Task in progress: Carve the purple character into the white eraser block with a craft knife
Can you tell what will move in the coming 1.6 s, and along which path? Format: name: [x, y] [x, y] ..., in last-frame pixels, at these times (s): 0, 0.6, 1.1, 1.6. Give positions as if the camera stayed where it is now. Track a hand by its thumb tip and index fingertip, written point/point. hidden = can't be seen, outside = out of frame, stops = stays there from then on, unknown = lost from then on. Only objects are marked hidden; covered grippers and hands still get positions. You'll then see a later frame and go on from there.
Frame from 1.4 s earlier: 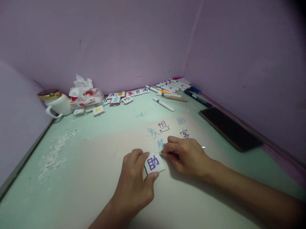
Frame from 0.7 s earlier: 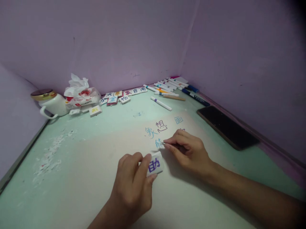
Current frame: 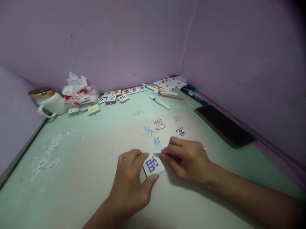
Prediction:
silver craft knife: [171, 154] [170, 152] [170, 153] [175, 145]
left hand: [152, 172]/[149, 156] [152, 172]/[149, 157] [151, 172]/[149, 157] [146, 173]/[146, 158]
right hand: [166, 155]/[163, 156] [169, 155]/[166, 158] [171, 159]/[169, 162] [167, 142]/[165, 145]

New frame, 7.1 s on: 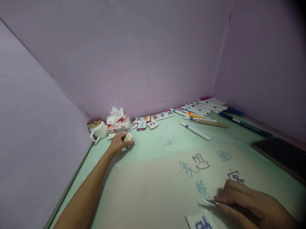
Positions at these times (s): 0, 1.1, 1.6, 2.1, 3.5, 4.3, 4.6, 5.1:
white eraser block with yellow character: [128, 137] [128, 146] [127, 143] [132, 141] hidden [130, 142] stops
left hand: [129, 134]/[131, 133] [127, 138]/[129, 142] [131, 147]/[129, 138] [131, 149]/[136, 138] unknown

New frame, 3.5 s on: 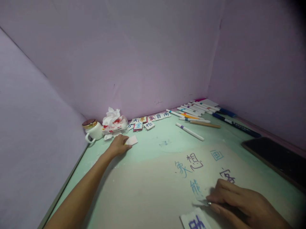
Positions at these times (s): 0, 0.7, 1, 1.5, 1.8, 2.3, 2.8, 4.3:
white eraser block with purple character: [195, 221] [195, 221] [195, 221] [195, 221] [197, 226] [198, 227] outside [193, 218]
silver craft knife: [214, 205] [217, 207] [219, 207] [216, 205] [221, 208] [222, 201] [237, 223] [217, 212]

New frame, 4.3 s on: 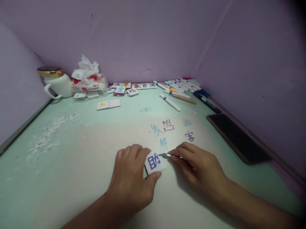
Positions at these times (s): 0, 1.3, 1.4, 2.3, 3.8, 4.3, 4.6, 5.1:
silver craft knife: [174, 157] [175, 156] [175, 156] [175, 157] [176, 154] [175, 157] [174, 156] [171, 146]
left hand: [154, 170]/[152, 156] [155, 170]/[154, 156] [155, 169]/[154, 157] [155, 169]/[155, 156] [144, 157]/[143, 165] [155, 172]/[156, 156] [156, 171]/[156, 156] [155, 174]/[156, 156]
right hand: [176, 157]/[169, 157] [177, 157]/[172, 158] [177, 157]/[172, 159] [179, 157]/[173, 158] [182, 155]/[174, 155] [177, 156]/[174, 159] [177, 155]/[173, 158] [176, 146]/[173, 148]

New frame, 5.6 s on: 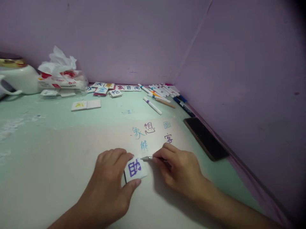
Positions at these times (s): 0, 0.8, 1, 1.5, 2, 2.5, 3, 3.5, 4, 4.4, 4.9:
silver craft knife: [155, 158] [153, 150] [157, 152] [159, 158] [166, 154] [164, 155] [152, 157] [149, 160] stops
left hand: [135, 175]/[136, 159] [135, 177]/[137, 161] [135, 177]/[137, 161] [136, 178]/[137, 162] [138, 177]/[137, 163] [137, 178]/[138, 162] [136, 177]/[136, 163] [134, 178]/[132, 166] stops
right hand: [160, 160]/[156, 161] [157, 150]/[155, 152] [159, 152]/[157, 154] [164, 161]/[156, 160] [164, 147]/[153, 146] [159, 150]/[156, 150] [166, 158]/[155, 158] [161, 161]/[151, 161] [158, 159]/[151, 163] [157, 162]/[150, 161] [159, 159]/[149, 159]

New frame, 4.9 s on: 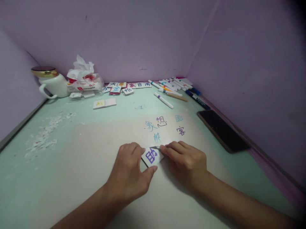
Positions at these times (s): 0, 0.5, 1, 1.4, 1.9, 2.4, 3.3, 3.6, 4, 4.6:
silver craft knife: [160, 148] [161, 148] [160, 147] [163, 149] [163, 148] [161, 148] [158, 144] [158, 144] [162, 136] [164, 146]
left hand: [151, 164]/[147, 156] [151, 164]/[146, 157] [151, 164]/[146, 157] [151, 164]/[148, 153] [152, 164]/[151, 151] [152, 164]/[151, 151] [152, 162]/[149, 150] [152, 161]/[151, 150] [151, 162]/[150, 148] [150, 161]/[148, 148]
right hand: [170, 148]/[161, 149] [177, 153]/[159, 149] [173, 151]/[160, 148] [180, 157]/[163, 150] [181, 157]/[163, 150] [178, 153]/[163, 150] [172, 149]/[160, 146] [172, 149]/[160, 145] [172, 143]/[161, 137] [176, 154]/[163, 148]

